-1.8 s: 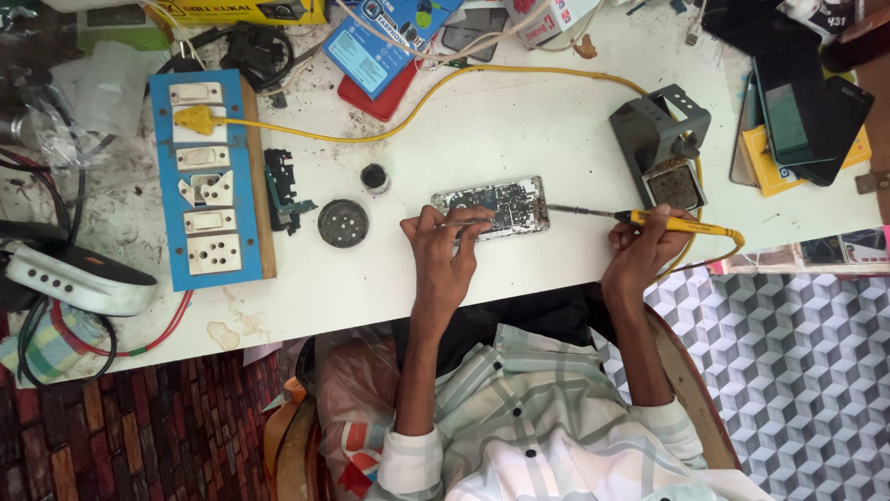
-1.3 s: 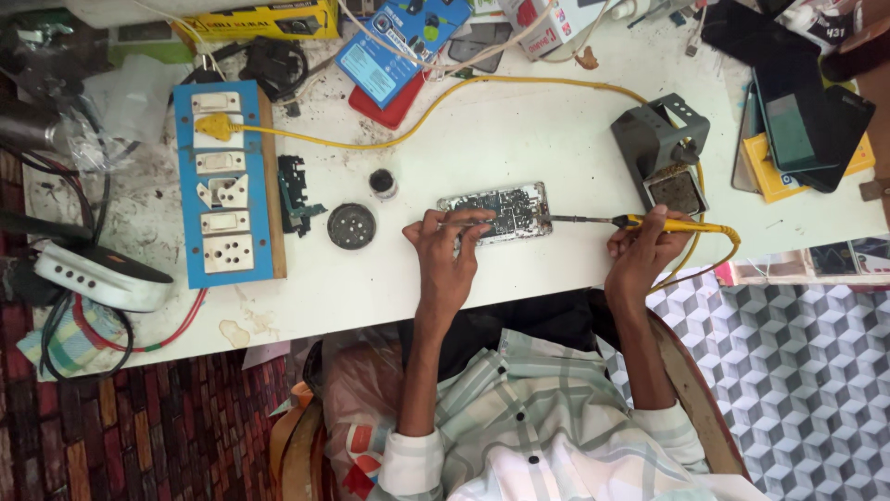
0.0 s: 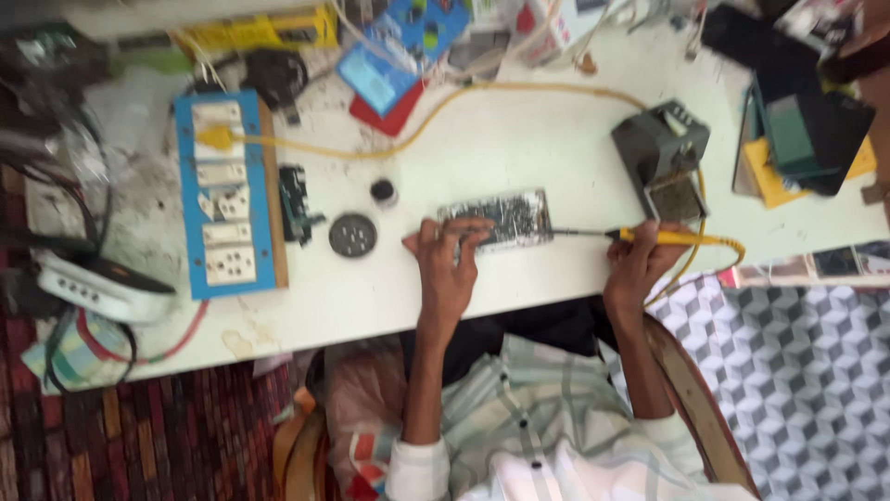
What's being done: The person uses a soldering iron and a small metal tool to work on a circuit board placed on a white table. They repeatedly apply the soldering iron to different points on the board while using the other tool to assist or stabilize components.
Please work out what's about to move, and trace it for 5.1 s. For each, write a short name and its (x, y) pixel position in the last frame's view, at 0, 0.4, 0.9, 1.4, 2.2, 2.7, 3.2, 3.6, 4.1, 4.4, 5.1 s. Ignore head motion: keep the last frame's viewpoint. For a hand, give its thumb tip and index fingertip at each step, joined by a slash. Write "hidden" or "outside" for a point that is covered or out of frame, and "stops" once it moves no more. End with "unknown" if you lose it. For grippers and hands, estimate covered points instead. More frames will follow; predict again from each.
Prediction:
yellow soldering iron: (642, 235) (639, 243) (628, 231) (629, 224) (634, 219) (631, 217) (633, 221) (626, 219) (633, 220) (635, 222) (641, 221)
metal tweezers: (466, 231) (464, 228) (474, 208) (463, 206) (456, 204) (451, 208) (455, 223) (451, 217) (449, 213) (448, 212) (456, 216)
left hand: (478, 234)/(485, 232) (482, 228)/(484, 226) (496, 214)/(496, 221) (490, 209)/(493, 215) (480, 202)/(481, 203) (469, 208)/(468, 203) (476, 225)/(478, 221) (473, 216)/(475, 210) (472, 212)/(473, 205) (470, 210)/(473, 205) (476, 218)/(479, 215)
right hand: (654, 226)/(653, 231) (648, 232)/(658, 235) (633, 218)/(638, 224) (636, 211)/(642, 217) (638, 204)/(641, 208) (633, 205)/(637, 206) (638, 205)/(643, 206) (631, 201)/(638, 203) (644, 202)/(646, 209) (649, 205)/(648, 212) (653, 206)/(654, 212)

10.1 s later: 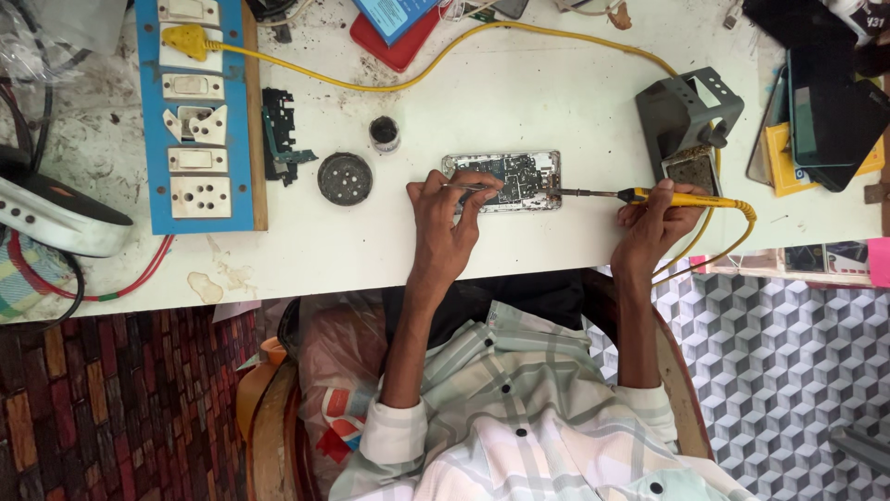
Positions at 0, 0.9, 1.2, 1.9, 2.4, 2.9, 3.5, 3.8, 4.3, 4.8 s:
yellow soldering iron: (656, 196) (658, 197) (665, 195) (655, 188) (650, 178) (646, 179) (651, 187) (660, 191) (654, 190) (645, 184)
metal tweezers: (471, 186) (469, 183) (469, 182) (473, 183) (473, 182) (472, 185) (470, 180) (460, 172) (459, 178) (452, 186)
left hand: (489, 191)/(496, 194) (486, 190)/(497, 189) (485, 188)/(498, 188) (488, 183)/(494, 191) (486, 187)/(493, 193) (484, 188)/(495, 190) (491, 180)/(498, 179) (483, 172)/(489, 171) (475, 176)/(477, 173) (471, 184)/(476, 180)
right hand: (670, 182)/(666, 193) (673, 183)/(669, 192) (695, 179)/(675, 195) (672, 172)/(663, 182) (663, 162)/(648, 177) (662, 160)/(645, 172) (663, 169)/(648, 178) (674, 177)/(657, 182) (668, 178)/(651, 186) (656, 167)/(644, 182)

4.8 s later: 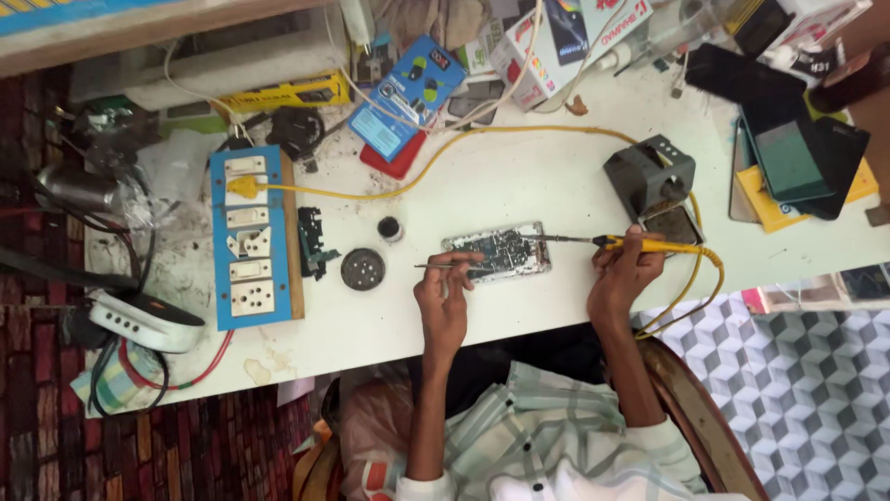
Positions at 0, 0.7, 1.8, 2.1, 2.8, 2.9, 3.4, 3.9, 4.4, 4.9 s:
metal tweezers: (445, 266) (447, 260) (461, 267) (461, 269) (434, 275) (427, 274) (466, 229) (467, 269) (496, 282) (485, 264)
left hand: (461, 262)/(466, 258) (455, 254)/(462, 252) (477, 265)/(482, 269) (477, 267)/(485, 269) (447, 267)/(462, 263) (433, 269)/(449, 263) (477, 235)/(470, 233) (490, 276)/(442, 246) (509, 279)/(481, 310) (493, 261)/(470, 287)
right hand: (633, 227)/(627, 242) (643, 227)/(639, 243) (637, 225)/(632, 240) (631, 225)/(630, 241) (643, 224)/(636, 236) (641, 224)/(636, 236) (656, 226)/(646, 236) stops

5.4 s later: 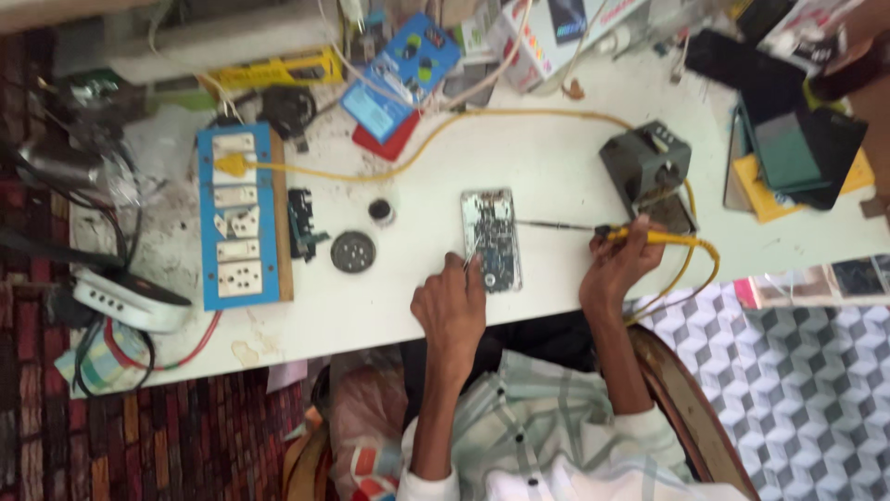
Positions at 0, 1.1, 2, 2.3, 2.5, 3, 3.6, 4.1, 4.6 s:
metal tweezers: (469, 263) (460, 253) (465, 234) (476, 235) (475, 237) (467, 239) (428, 242) (463, 216) (460, 217)
left hand: (478, 258)/(465, 275) (452, 236)/(470, 250) (461, 234)/(476, 239) (489, 250)/(495, 234) (487, 249)/(491, 233) (483, 244)/(481, 230) (419, 230)/(428, 238) (469, 220)/(474, 219) (470, 223)/(474, 222)
right hand: (646, 217)/(633, 233) (642, 220)/(631, 235) (639, 226)/(631, 238) (639, 227)/(631, 241) (640, 232)/(632, 247) (625, 222)/(622, 233) stops

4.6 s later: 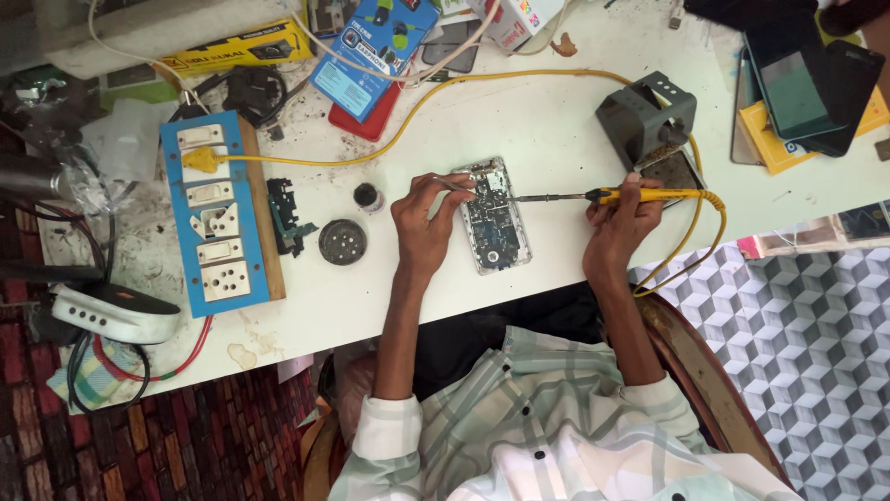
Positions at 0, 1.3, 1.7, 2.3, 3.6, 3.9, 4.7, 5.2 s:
yellow soldering iron: (622, 195) (621, 196) (632, 198) (630, 204) (623, 207) (614, 223) stops
metal tweezers: (453, 185) (454, 183) (452, 190) (455, 185) (439, 213) (437, 213) (447, 197) (449, 200)
right hand: (635, 173)/(628, 189) (637, 176)/(633, 190) (644, 177)/(637, 193) (643, 184)/(639, 202) (631, 185)/(628, 207) (630, 205)/(622, 219) (633, 206)/(629, 211) (625, 205)/(618, 215)

